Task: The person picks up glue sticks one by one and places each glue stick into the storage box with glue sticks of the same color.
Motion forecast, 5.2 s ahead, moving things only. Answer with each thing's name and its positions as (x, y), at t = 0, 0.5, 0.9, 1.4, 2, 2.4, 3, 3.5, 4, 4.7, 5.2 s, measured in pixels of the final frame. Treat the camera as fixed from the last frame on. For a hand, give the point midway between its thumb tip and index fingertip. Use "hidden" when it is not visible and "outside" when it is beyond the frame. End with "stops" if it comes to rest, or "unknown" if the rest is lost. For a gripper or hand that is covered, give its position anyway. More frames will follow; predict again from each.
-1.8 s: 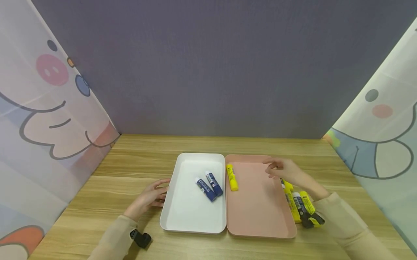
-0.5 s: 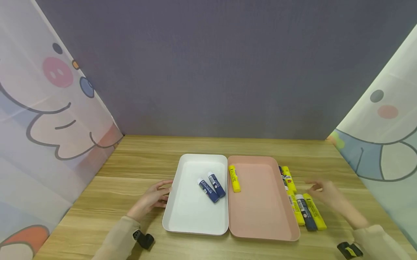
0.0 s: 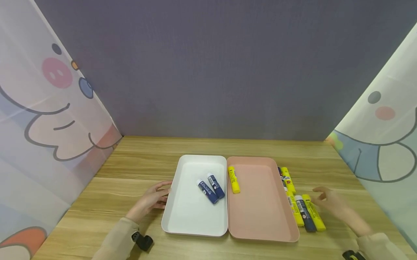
yellow glue stick: (314, 213) (314, 213) (314, 213) (313, 213) (314, 211) (314, 202) (308, 193) (297, 187) (285, 181) (270, 177) (261, 177)
right hand: (317, 198) (317, 205) (316, 206) (314, 207) (317, 206) (316, 196) (310, 187) (298, 182) (286, 176) (269, 171) (259, 172)

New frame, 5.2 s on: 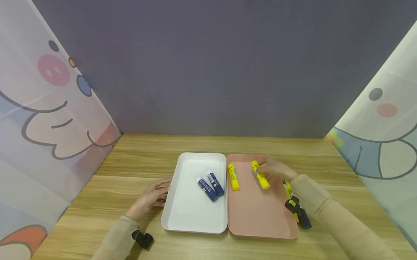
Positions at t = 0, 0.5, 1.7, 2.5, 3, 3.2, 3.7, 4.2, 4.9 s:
yellow glue stick: (261, 175) (255, 176) (248, 177) (241, 178) stops
right hand: (258, 170) (253, 173) (250, 172) (259, 168) (271, 167) (275, 166) (288, 169) (293, 173) (294, 175)

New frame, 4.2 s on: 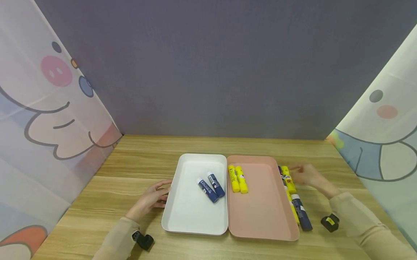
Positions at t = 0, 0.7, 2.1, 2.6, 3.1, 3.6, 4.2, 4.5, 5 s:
yellow glue stick: (289, 180) (289, 180) (290, 179) (291, 180) (291, 177) (291, 173) (286, 169) (282, 168) (273, 168)
right hand: (294, 174) (295, 177) (293, 181) (294, 180) (295, 177) (296, 174) (289, 169) (284, 167) (274, 167)

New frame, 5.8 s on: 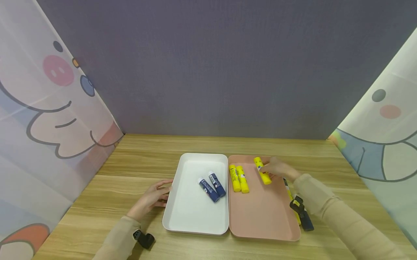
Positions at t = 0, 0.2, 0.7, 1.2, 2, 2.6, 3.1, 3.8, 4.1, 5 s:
yellow glue stick: (263, 170) (260, 171) (257, 174) (256, 176) (271, 174) stops
right hand: (262, 170) (260, 171) (257, 174) (257, 179) (258, 173) (266, 170) (277, 171) (294, 180) (300, 185) (308, 198)

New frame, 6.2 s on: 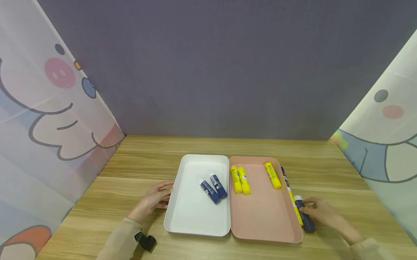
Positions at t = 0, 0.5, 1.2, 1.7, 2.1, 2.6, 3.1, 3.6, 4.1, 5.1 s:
dark blue glue stick: (304, 214) (304, 214) (306, 212) (307, 204) (302, 194) (286, 187) (266, 184) (248, 185) (233, 188) (214, 196)
right hand: (307, 210) (307, 210) (310, 209) (310, 200) (305, 190) (286, 183) (264, 179) (246, 181) (229, 185) (207, 196)

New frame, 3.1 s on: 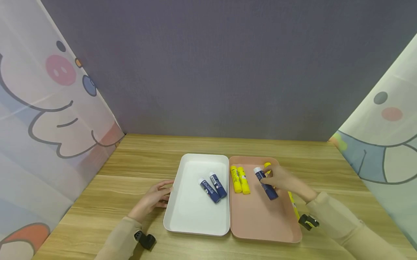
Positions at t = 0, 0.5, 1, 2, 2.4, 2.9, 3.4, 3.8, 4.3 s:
dark blue glue stick: (266, 183) (249, 184) (234, 187) (215, 195) (212, 201) (210, 205) (200, 221) stops
right hand: (264, 179) (246, 181) (229, 185) (207, 195) (204, 202) (201, 208) (201, 208) (202, 206) (214, 200)

